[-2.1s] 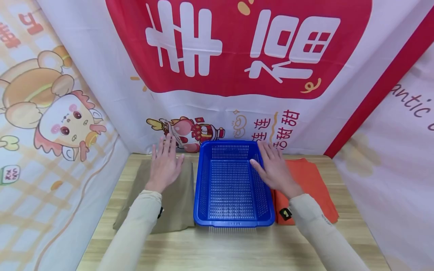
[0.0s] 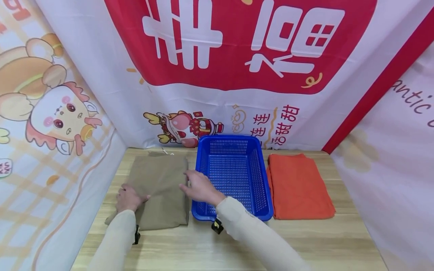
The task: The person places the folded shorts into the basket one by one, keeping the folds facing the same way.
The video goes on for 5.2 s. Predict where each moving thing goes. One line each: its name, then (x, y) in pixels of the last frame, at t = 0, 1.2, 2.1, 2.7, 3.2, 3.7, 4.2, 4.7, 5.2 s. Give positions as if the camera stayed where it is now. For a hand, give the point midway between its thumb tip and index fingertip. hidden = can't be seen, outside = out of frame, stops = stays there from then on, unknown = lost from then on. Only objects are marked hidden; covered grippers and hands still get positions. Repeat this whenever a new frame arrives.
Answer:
folded khaki shorts: (156, 190) (152, 192) (152, 193) (153, 197) (158, 189) (173, 169) (204, 155) (224, 152) (231, 160)
left hand: (134, 193) (132, 197) (135, 199) (141, 198) (145, 187) (158, 166) (187, 149) (204, 144) (208, 150)
right hand: (178, 178) (171, 193) (171, 192) (167, 187) (167, 174) (184, 157) (217, 145) (239, 143) (248, 150)

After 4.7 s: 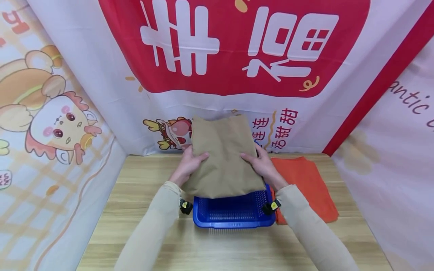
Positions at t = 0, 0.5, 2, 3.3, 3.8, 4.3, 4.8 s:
folded khaki shorts: (223, 157) (230, 164) (231, 186) stops
left hand: (203, 149) (208, 155) (210, 172) (218, 185) (238, 179) (255, 182) (265, 180)
right hand: (239, 148) (248, 154) (248, 179) (243, 184) (266, 171) (296, 179) (311, 188)

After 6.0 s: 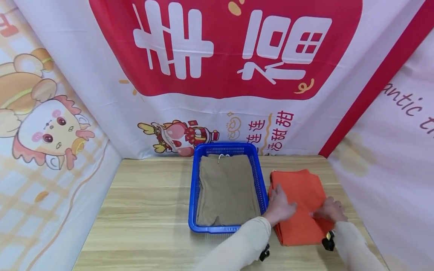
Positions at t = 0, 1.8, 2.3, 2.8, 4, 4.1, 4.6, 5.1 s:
folded orange shorts: (300, 206) (305, 218) (306, 219) (308, 211) (265, 173) (260, 171) (238, 166) (229, 171)
right hand: (316, 207) (314, 222) (315, 212) (315, 197) (276, 162) (271, 159) (250, 155) (241, 162)

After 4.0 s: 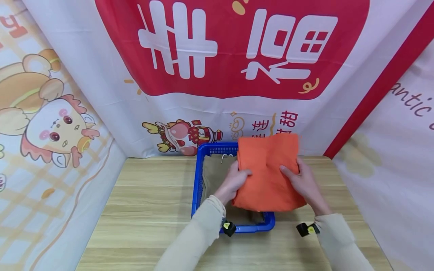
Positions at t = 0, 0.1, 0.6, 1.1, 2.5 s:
folded orange shorts: (269, 173) (263, 171) (241, 167) (232, 172) (231, 188)
left hand: (249, 167) (243, 164) (221, 160) (212, 164) (211, 180)
right hand: (280, 162) (274, 159) (253, 156) (245, 163) (249, 179)

